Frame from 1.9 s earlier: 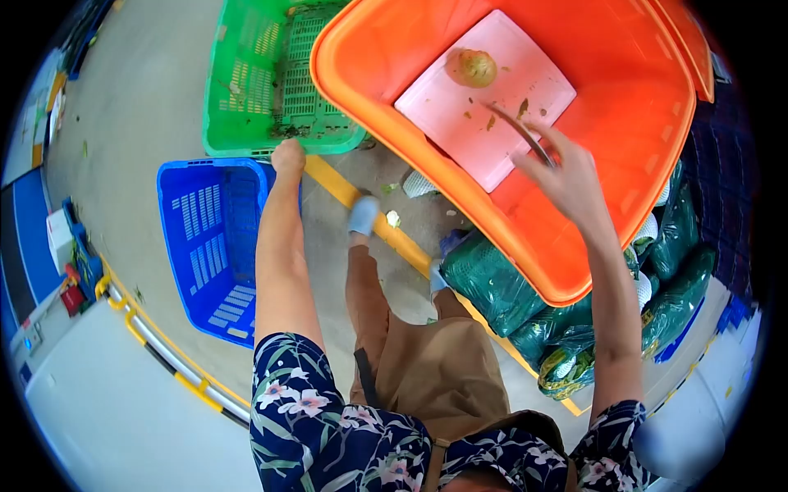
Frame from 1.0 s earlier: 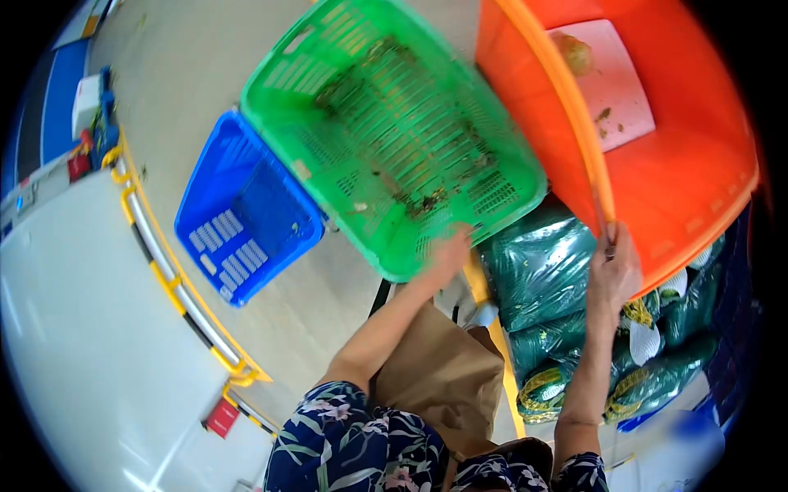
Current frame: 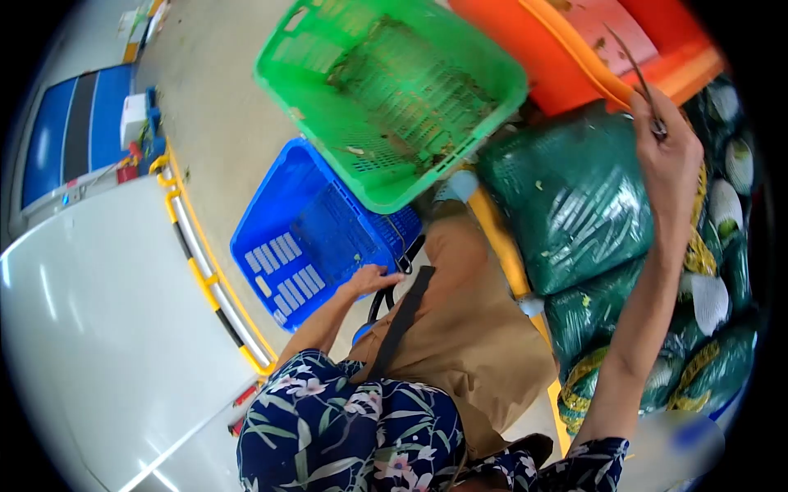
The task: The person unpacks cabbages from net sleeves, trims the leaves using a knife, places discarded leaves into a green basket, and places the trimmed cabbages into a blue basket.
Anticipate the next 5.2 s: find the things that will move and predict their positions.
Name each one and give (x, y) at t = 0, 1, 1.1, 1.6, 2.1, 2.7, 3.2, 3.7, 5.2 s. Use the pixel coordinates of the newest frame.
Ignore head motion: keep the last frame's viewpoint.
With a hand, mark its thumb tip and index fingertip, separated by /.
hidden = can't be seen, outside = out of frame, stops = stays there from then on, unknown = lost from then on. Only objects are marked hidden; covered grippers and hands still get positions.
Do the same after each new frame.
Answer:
blue plastic basket: (320, 234) (310, 250) stops
curved knife: (643, 86) hidden hidden hidden hidden (659, 330) (619, 320) (554, 303) (615, 370)
dark green plastic bag of cabbages: hidden (625, 361) (626, 354) (620, 356) (638, 325) (633, 287) (637, 287) (599, 272) (589, 242)
left hand: (401, 278)/(383, 280) (510, 303)/(503, 287) (593, 378)/(607, 342) (617, 339)/(617, 336) (667, 284)/(668, 288) (623, 318)/(633, 308) (583, 355)/(591, 348) (516, 259)/(525, 250) (493, 324)/(503, 317)
right hand: (637, 96)/(642, 85) (595, 418)/(593, 425) (601, 410)/(600, 423) (597, 419)/(597, 418) (596, 385)/(598, 384) (646, 344)/(658, 332) (620, 367)/(617, 371) (545, 315)/(545, 313) (618, 354)/(610, 352)

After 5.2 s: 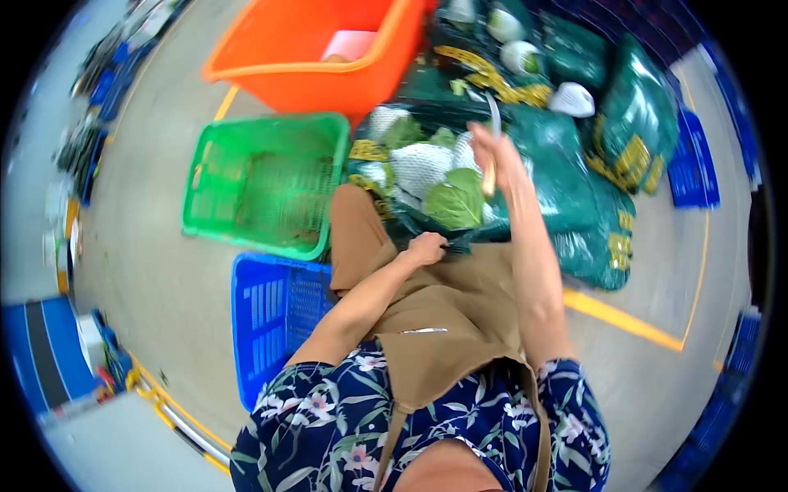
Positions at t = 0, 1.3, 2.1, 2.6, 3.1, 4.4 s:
curved knife: (492, 141) (429, 147) (430, 123) hidden hidden hidden
cabbage head: (419, 169) (414, 170) (422, 165) (503, 177) (499, 167) (455, 183)
white foam net sleeve: (419, 169) (415, 179) (424, 178) (490, 176) (482, 177) (493, 185)
bunch of outer cabbage leaves: hidden hidden hidden hidden (530, 134) (505, 150)
left hand: (441, 252)/(445, 245) (384, 166)/(419, 179) (386, 166)/(410, 162) (499, 147)/(492, 152) (476, 154)/(475, 149) (448, 202)/(427, 163)
right hand: (474, 131)/(475, 140) (422, 153)/(429, 149) (419, 130)/(436, 143) (507, 168)/(521, 149) (524, 140)/(534, 145) (511, 151)/(529, 149)

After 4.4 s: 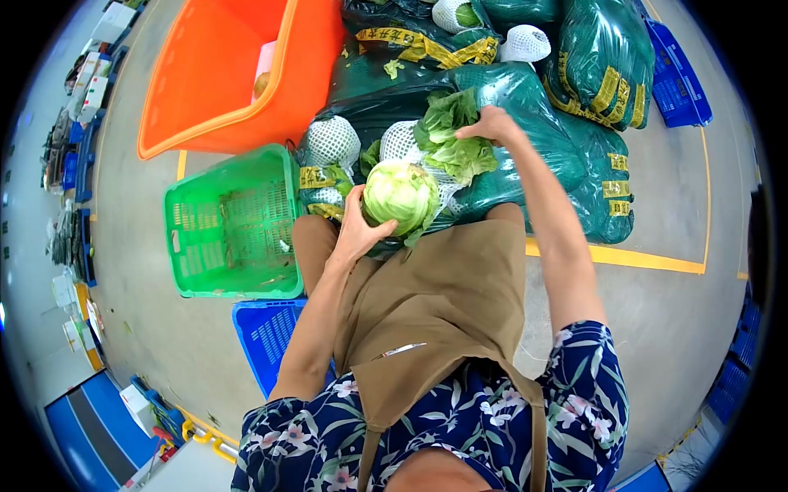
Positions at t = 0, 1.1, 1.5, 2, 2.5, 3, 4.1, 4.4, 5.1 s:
curved knife: hidden (446, 198) (450, 187) (452, 186) (455, 183) (433, 156) hidden hidden (372, 156)
cabbage head: (400, 197) (424, 181) (434, 179) (424, 179) (404, 194) (423, 205) (403, 194) (375, 189) (320, 180)
bunch of outer cabbage leaves: (453, 135) (448, 126) (448, 126) (448, 126) (448, 126) (448, 126) (444, 121) (433, 116) (427, 172)
left hand: (395, 225)/(364, 184) (428, 206)/(402, 153) (431, 195)/(416, 152) (421, 197)/(402, 152) (398, 227)/(373, 177) (432, 237)/(411, 182) (412, 221)/(376, 179) (368, 194)/(350, 180) (271, 204)/(306, 169)
right hand: (459, 135)/(482, 124) (456, 214)/(456, 207) (455, 207)/(457, 204) (451, 200)/(451, 197) (453, 193)/(453, 184) (423, 166)/(427, 162) (449, 164)/(444, 157) (440, 158)/(433, 147) (364, 184)/(345, 154)

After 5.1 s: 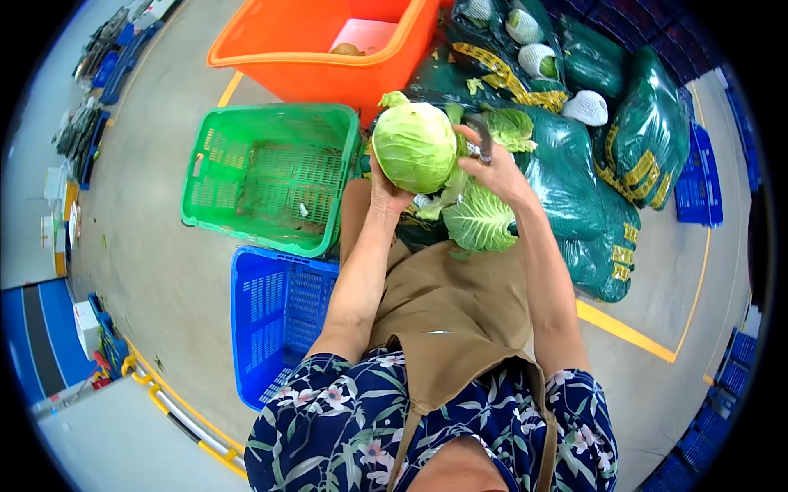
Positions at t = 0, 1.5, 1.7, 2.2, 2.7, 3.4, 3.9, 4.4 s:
curved knife: (484, 141) hidden hidden (470, 162) (308, 128) (492, 169) (497, 156) (527, 141)
cabbage head: (414, 146) (321, 281) stops
cabbage head: (465, 149) (465, 149) (465, 149) (465, 149) (465, 149) (469, 156) (463, 163) (488, 155)
white foam net sleeve: (487, 160) (487, 160) (487, 160) (463, 173) (264, 154) (289, 202) stops
white foam net sleeve: (464, 149) (464, 149) (464, 149) (464, 149) (464, 149) (467, 145) (458, 187) (506, 134)
bunch of outer cabbage leaves: (490, 178) (490, 178) (490, 178) (481, 187) (276, 186) (290, 171) stops
left hand: (371, 145)/(407, 131) (288, 254)/(278, 252) (433, 205)/(411, 160) (457, 179)/(459, 163) (270, 171)/(255, 151) (465, 155)/(458, 139) (441, 169)/(434, 152) (482, 174)/(483, 158)
right hand: (468, 161)/(461, 131) (513, 194)/(525, 193) (497, 157)/(513, 132) (475, 177)/(473, 171) (320, 150)/(316, 128) (476, 175)/(481, 163) (490, 158)/(489, 156) (521, 157)/(522, 140)

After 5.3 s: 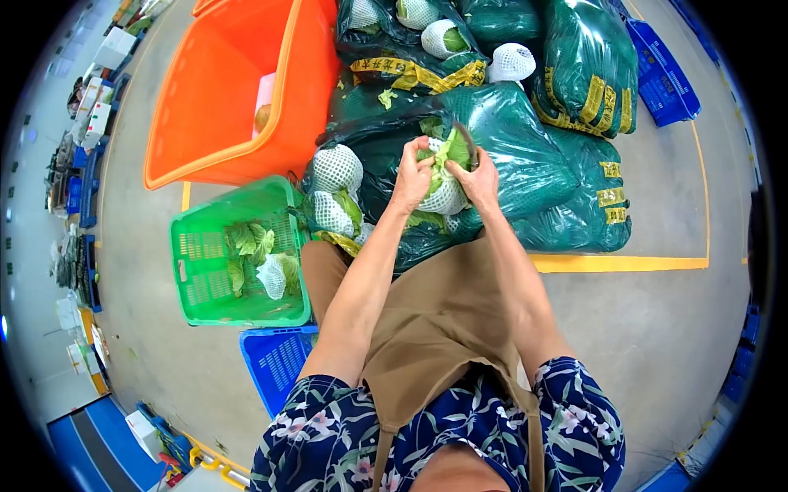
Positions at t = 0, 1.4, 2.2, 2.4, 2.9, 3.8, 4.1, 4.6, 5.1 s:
curved knife: (469, 148) (524, 148) (502, 195) (496, 206) (490, 189) (478, 160) (451, 176) (456, 163) (301, 128)
cabbage head: (442, 178) (470, 174) (483, 173) (479, 170) (451, 177) (438, 192) (424, 192) (385, 190) (359, 301)
white foam net sleeve: (442, 189) (486, 176) (494, 160) (491, 166) (477, 171) (463, 160) stops
bunch of outer cabbage leaves: hidden (497, 185) (487, 170) stops
single cabbage leaf: hidden hidden hidden hidden hidden hidden hidden (399, 149) (283, 209)
left hand: (430, 163)/(425, 143) (475, 196)/(454, 154) (492, 196)/(478, 154) (488, 189)/(473, 149) (448, 181)/(430, 155) (453, 207)/(420, 170) (424, 191)/(391, 165) (337, 196)/(368, 177) (315, 286)/(348, 245)
right hand: (449, 163)/(472, 147) (510, 169)/(522, 172) (493, 202)/(494, 202) (494, 215)/(493, 216) (494, 202)/(491, 203) (464, 175)/(461, 168) (443, 194)/(443, 173) (450, 191)/(447, 162) (294, 174)/(292, 168)

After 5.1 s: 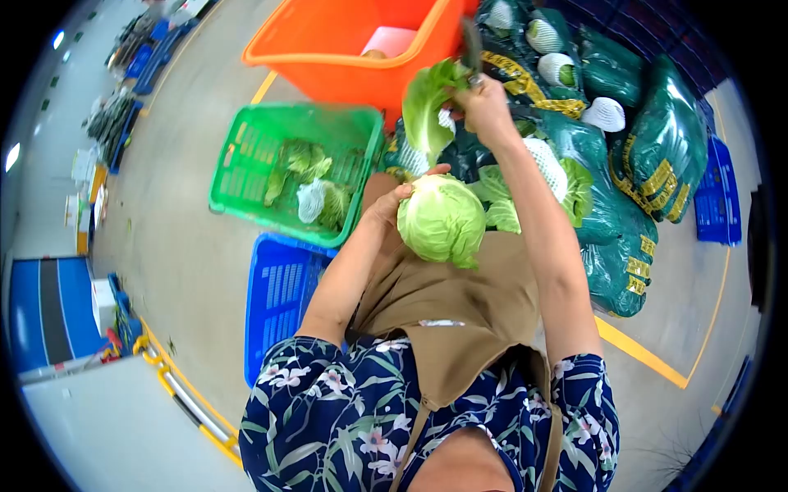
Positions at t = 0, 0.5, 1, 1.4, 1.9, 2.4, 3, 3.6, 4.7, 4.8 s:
curved knife: (473, 59) (350, 139) (322, 169) (353, 171) (316, 249) (290, 243) (444, 141) (540, 170) (461, 120) (458, 120)
cabbage head: (441, 219) (291, 285) (317, 312) (334, 314) (303, 309) (307, 307) (341, 317) hidden hidden hidden
white foam net sleeve: (545, 170) (545, 170) (545, 170) (545, 170) (545, 170) (545, 170) (545, 170) (511, 173) (349, 127) (349, 127)
bunch of outer cabbage leaves: (532, 197) (532, 197) (532, 197) (532, 197) (532, 197) (532, 197) (532, 197) (507, 212) (349, 139) (349, 139)
single cabbage leaf: (431, 105) (317, 179) (312, 208) (311, 224) hidden hidden hidden hidden hidden hidden
single cabbage leaf: hidden hidden hidden hidden hidden (364, 265) (337, 154) (337, 154) hidden hidden
left hand: (412, 186)/(448, 171) (265, 295)/(277, 272) (299, 328)/(311, 311) (317, 327)/(330, 314) (295, 311)/(295, 295) (277, 299)/(298, 280) (321, 317)/(338, 314) (518, 165)/(501, 161) (427, 118)/(404, 125) (427, 113)/(400, 125)
right hand: (448, 87)/(447, 83) (330, 160)/(338, 154) (309, 194)/(314, 177) (337, 189)/(343, 175) (300, 261)/(311, 253) (281, 261)/(286, 258) (424, 162)/(439, 154) (532, 184)/(537, 181) (451, 126)/(453, 122) (447, 128)/(446, 124)

